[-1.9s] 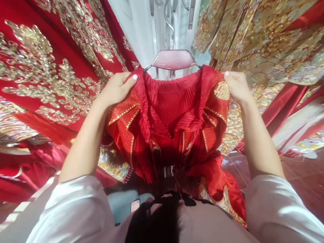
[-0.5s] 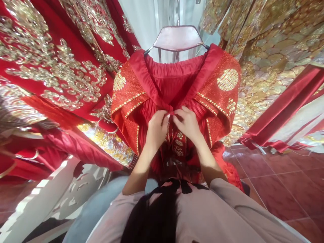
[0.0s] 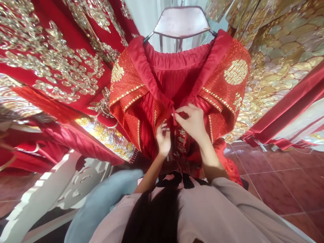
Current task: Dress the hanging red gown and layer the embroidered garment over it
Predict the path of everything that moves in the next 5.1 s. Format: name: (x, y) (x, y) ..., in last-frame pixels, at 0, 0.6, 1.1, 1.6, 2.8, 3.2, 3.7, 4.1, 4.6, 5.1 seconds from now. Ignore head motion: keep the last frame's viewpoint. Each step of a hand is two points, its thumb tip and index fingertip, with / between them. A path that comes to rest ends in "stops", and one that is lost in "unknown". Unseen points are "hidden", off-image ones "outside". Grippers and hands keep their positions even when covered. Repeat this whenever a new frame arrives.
left hand: (169, 128)/(167, 124) (183, 131)/(180, 127) (174, 138)/(175, 137) (173, 140)/(174, 141) (173, 137)/(172, 137) (173, 129)/(174, 132) (173, 132)/(175, 135) (172, 125)/(172, 123) (175, 129)/(175, 133) (174, 130)/(173, 136)
right hand: (176, 113)/(175, 115) (193, 115)/(190, 109) (182, 135)/(181, 135) (175, 139)/(174, 141) (174, 126)/(173, 129) (172, 127)/(174, 133) (172, 117)/(170, 121) (172, 115)/(170, 120) (170, 112)/(172, 119) (170, 114)/(172, 115)

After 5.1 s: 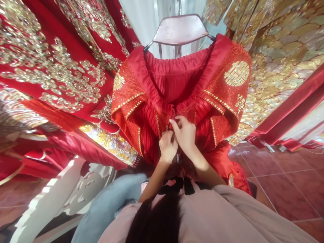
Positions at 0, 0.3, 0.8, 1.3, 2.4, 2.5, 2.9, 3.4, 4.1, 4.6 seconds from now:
red pleated gown with gold trim and drawstring: (178, 108) (178, 109) (179, 108) (176, 110) (179, 116) (177, 119) (176, 120) (176, 123) stops
left hand: (176, 134)/(175, 140) (172, 131)/(172, 136) (166, 127)/(181, 124) (179, 123)/(180, 127) (170, 120)/(161, 117) (161, 106)/(147, 103) (116, 70)/(99, 79) unknown
right hand: (171, 119)/(173, 120) (177, 131)/(177, 132) (171, 147)/(173, 148) (182, 139)/(181, 140) (188, 118)/(184, 115) (208, 100)/(199, 102) (250, 67)/(239, 75) (222, 62)/(220, 52) (176, 79)/(171, 83) (179, 85)/(172, 87)

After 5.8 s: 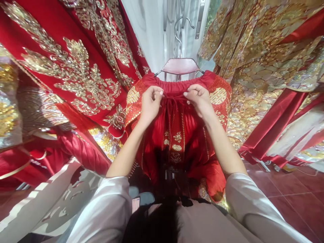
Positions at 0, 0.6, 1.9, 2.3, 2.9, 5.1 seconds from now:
red pleated gown with gold trim and drawstring: (176, 128) (175, 128) (177, 124) (177, 124) (173, 118) (173, 118)
red garment with gold embroidery: (210, 182) (210, 182) (210, 182) (210, 182) (219, 187) (109, 165)
left hand: (163, 91)/(163, 93) (155, 88)/(159, 85) (153, 80)/(149, 80) (152, 68)/(138, 80) (197, 162)/(196, 156) unknown
right hand: (184, 92)/(190, 92) (197, 92)/(196, 86) (222, 71)/(224, 83) (219, 70)/(221, 81) (217, 151)/(219, 151) (94, 129)/(87, 139)

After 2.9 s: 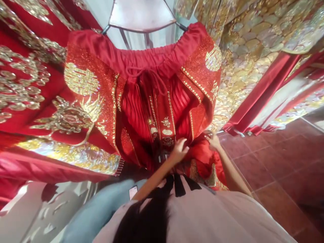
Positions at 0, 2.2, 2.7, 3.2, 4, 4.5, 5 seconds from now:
red pleated gown with gold trim and drawstring: (154, 105) (154, 105) (164, 111) (165, 115) (160, 113) (166, 115) (168, 114)
red garment with gold embroidery: (208, 165) (66, 188) hidden hidden (18, 126) (37, 148) (98, 128)
right hand: (204, 132)/(206, 132) outside (37, 34)/(45, 27) (63, 40)/(81, 48) (75, 43)/(78, 38) (82, 13)/(79, 16) (72, 11)/(78, 24)

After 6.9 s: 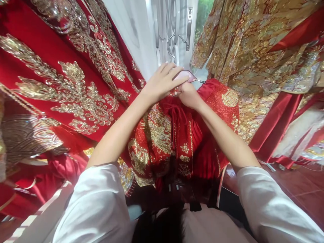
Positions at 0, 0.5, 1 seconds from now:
left hand: (178, 89)/(184, 78) (184, 86)/(191, 74) (184, 85)/(194, 74)
right hand: (176, 91)/(171, 91) (199, 73)/(198, 74) (182, 91)/(184, 94)

